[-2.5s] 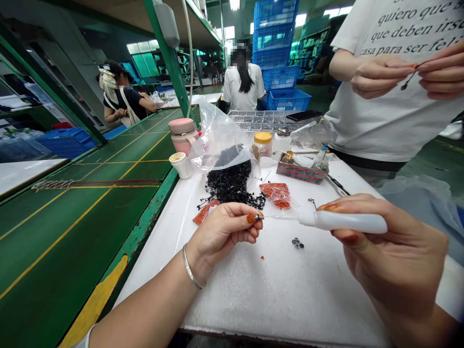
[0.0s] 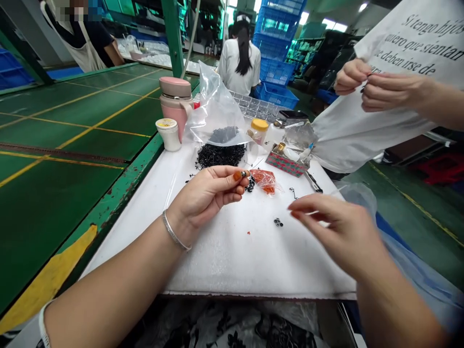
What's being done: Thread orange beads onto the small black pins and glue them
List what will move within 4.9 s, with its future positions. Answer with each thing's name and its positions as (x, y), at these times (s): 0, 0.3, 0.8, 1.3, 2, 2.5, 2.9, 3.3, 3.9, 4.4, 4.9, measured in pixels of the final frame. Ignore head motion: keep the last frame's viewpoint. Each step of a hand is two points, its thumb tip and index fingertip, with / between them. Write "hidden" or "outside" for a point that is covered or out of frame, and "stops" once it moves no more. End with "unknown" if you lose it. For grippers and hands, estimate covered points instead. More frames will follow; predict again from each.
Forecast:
small black pin: (245, 174) (247, 177) (247, 177) (247, 178) (248, 177) (245, 177) (245, 177) (246, 176) (245, 176) (253, 186) (255, 188)
thin dark metal rod: hidden hidden (301, 155) (272, 228) (324, 179) (355, 149) (321, 150) hidden hidden hidden hidden
left hand: (245, 179)/(246, 175) (247, 181)/(249, 178) (248, 184)/(251, 181) (248, 182)/(251, 179) (247, 180)/(250, 175) (251, 184)/(249, 180) (250, 180)/(249, 179) (246, 179)/(249, 179) (246, 178)/(247, 177) (256, 187)/(254, 187) (258, 188)/(257, 188)
right hand: (298, 212)/(293, 210) (283, 214)/(276, 216) (311, 144)/(312, 147) (301, 218)/(298, 215) unknown

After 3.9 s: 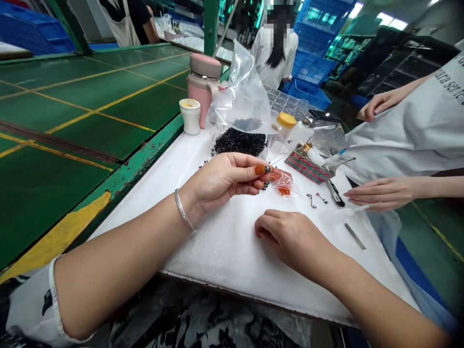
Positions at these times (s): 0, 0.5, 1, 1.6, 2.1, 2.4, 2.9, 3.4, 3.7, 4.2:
small black pin: (268, 169) (274, 183) (275, 185) (276, 184) (276, 187) stops
left hand: (268, 172)/(270, 171) (278, 183)/(274, 184) (279, 186)/(277, 186) (282, 183)/(276, 186) (283, 184)/(275, 185) (281, 184)/(277, 186) (280, 184)/(275, 187) stops
right hand: (264, 231)/(262, 238) (286, 189)/(282, 193) (282, 185)/(275, 189) (285, 184)/(277, 188) (283, 186)/(275, 190) (282, 187)/(276, 189) (285, 186)/(278, 188) (280, 187)/(274, 185) (280, 187)/(273, 188) (279, 189)/(277, 190)

